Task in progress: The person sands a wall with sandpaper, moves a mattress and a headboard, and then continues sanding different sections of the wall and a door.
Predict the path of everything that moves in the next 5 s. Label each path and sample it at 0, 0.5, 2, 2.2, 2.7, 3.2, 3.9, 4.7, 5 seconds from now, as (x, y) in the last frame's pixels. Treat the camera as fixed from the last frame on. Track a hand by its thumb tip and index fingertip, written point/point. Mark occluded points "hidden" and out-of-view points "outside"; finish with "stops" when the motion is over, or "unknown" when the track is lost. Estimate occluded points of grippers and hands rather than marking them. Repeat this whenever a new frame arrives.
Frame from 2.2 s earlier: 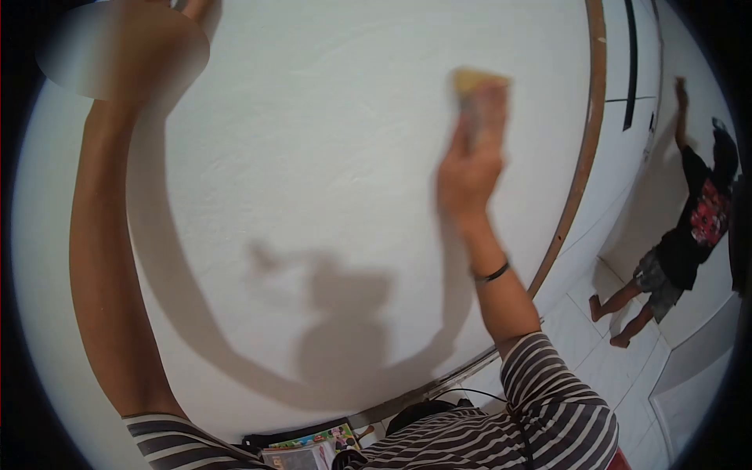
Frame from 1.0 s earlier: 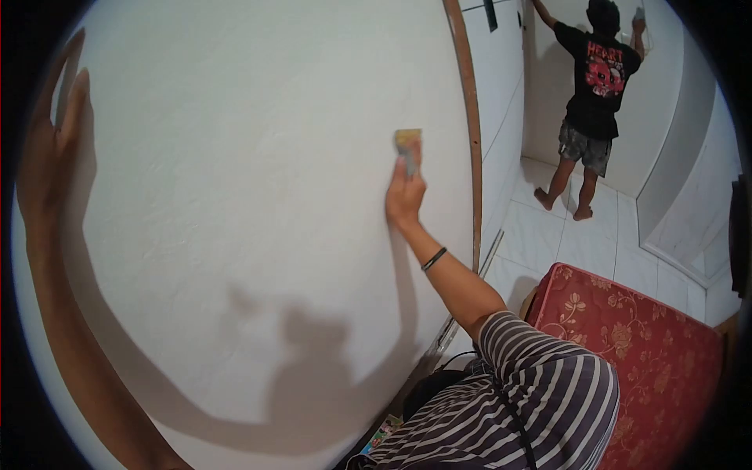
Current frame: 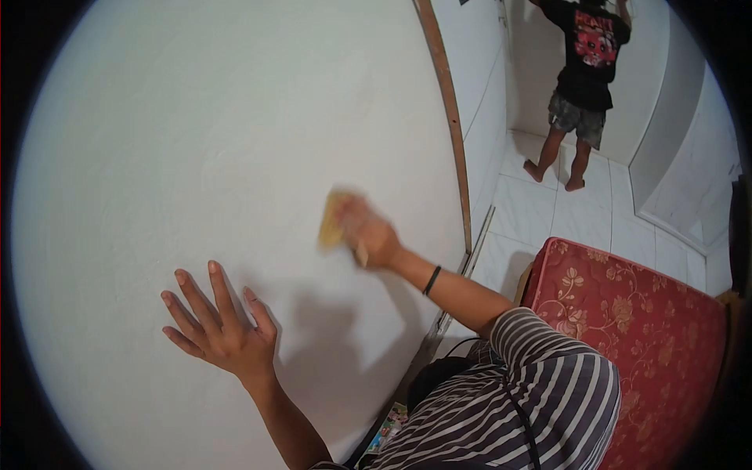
folded yellow and gray sandpaper: (341, 220) (510, 117) (434, 177) (446, 96) (427, 115) (431, 2) (406, 28) hidden hidden
left hand: (238, 299)/(213, 266) (443, 283)/(412, 238) (378, 161)/(352, 128) (387, 155)/(358, 121) (383, 162)/(353, 130) (386, 164)/(357, 130) (368, 189)/(337, 157) (398, 173)/(370, 139) (398, 177)/(369, 140)
right hand: (359, 219)/(348, 196) (494, 126)/(502, 107) (438, 184)/(432, 162) (445, 121)/(447, 93) (431, 121)/(418, 95) (428, 39)/(430, 5) (404, 30)/outside unknown

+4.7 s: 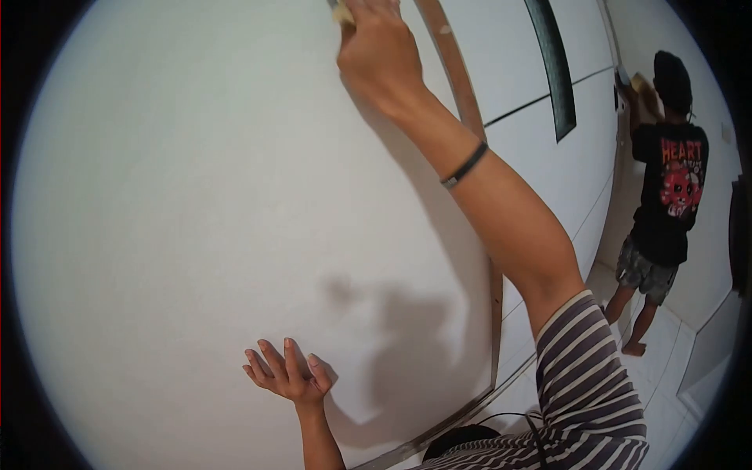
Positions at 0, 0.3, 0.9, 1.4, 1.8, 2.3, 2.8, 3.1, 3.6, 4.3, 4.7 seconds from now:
folded yellow and gray sandpaper: (342, 11) hidden hidden hidden hidden hidden (36, 265) (41, 264) (104, 273) (254, 279) (348, 318)
left hand: (305, 358)/(284, 337) (305, 360)/(285, 337) (305, 361)/(291, 341) (276, 375)/(248, 363) (229, 386)/(194, 377) (227, 387)/(196, 378) (232, 386)/(205, 375) (232, 389)/(206, 375) (228, 393)/(202, 379) (226, 386)/(198, 374) (260, 378)/(224, 364)
right hand: (340, 34)/outside outside outside (154, 4)/outside outside unknown

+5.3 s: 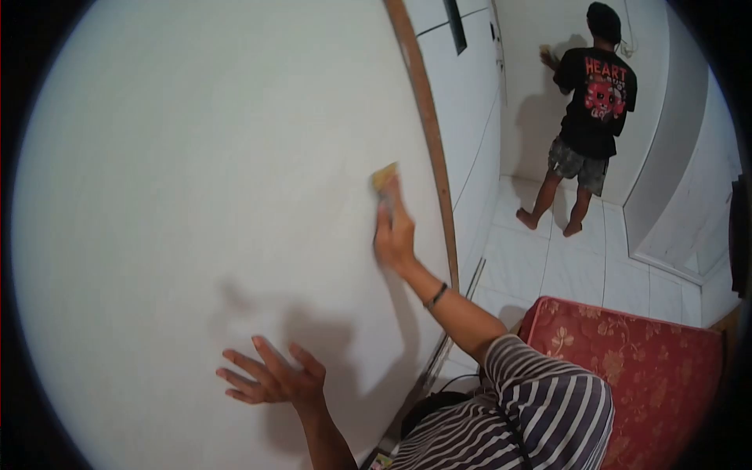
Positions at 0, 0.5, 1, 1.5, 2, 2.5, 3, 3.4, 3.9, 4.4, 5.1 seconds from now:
folded yellow and gray sandpaper: (385, 186) (386, 165) (432, 148) (412, 139) (357, 186) (479, 268) (546, 318) (584, 315) (610, 271) (653, 300) (702, 239)
left hand: (279, 334)/(241, 322) (337, 231)/(315, 214) (382, 195)/(364, 174) (362, 204)/(342, 184) (306, 253)/(288, 236) (343, 256)/(333, 244) (514, 197)/(523, 189) (570, 185)/(581, 181) (607, 164)/(616, 161) (654, 221)/(661, 218) (703, 233)/(705, 233)
right hand: (372, 203)/(378, 175) (386, 179)/(388, 158) (429, 162)/(432, 138) (415, 156)/(413, 135) (365, 203)/(354, 181) (541, 320)/(544, 324) (546, 315)/(545, 323) (584, 312)/(579, 319) (609, 267)/(603, 275) (657, 297)/(648, 304) (703, 240)/(697, 242)

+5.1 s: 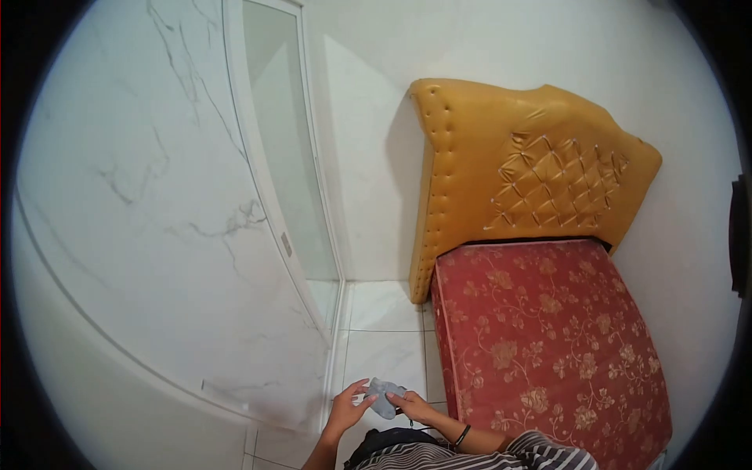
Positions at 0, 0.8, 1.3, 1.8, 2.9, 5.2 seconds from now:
folded yellow and gray sandpaper: (383, 397) (375, 243) (395, 192) (394, 124) (381, 113) hidden
left hand: (376, 398)/(367, 381) (368, 241)/(363, 241) (367, 172)/(364, 167) (349, 101)/(344, 92) (355, 99)/(350, 91) unknown
right hand: (387, 394)/(382, 404) (378, 244)/(375, 248) (392, 194)/(391, 191) (391, 128)/(390, 118) (378, 120)/(379, 106) unknown

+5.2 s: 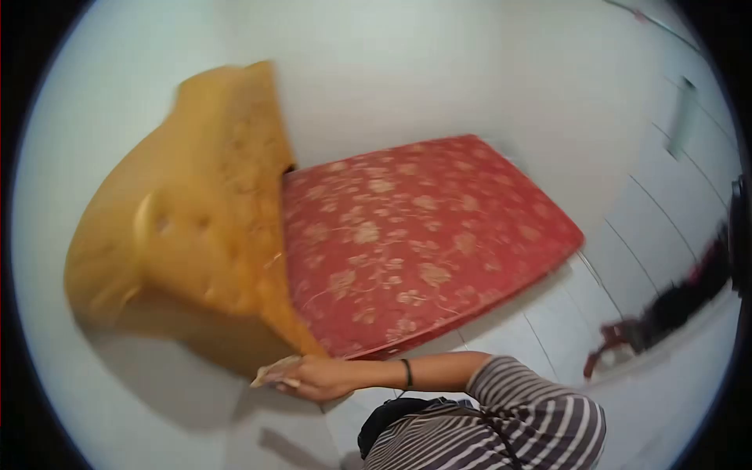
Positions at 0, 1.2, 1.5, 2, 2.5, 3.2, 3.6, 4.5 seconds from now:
folded yellow and gray sandpaper: hidden (104, 416) (72, 396) (105, 394) stops

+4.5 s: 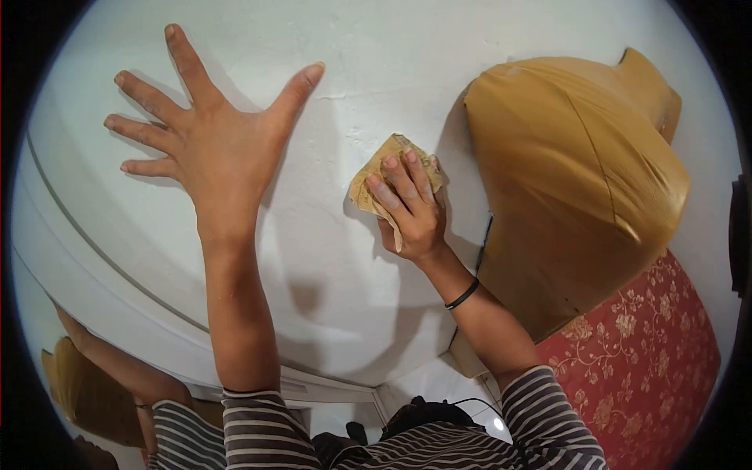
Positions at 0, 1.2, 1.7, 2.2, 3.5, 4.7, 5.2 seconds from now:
folded yellow and gray sandpaper: (394, 180) hidden hidden (367, 226) (380, 200) (397, 251) (427, 150)

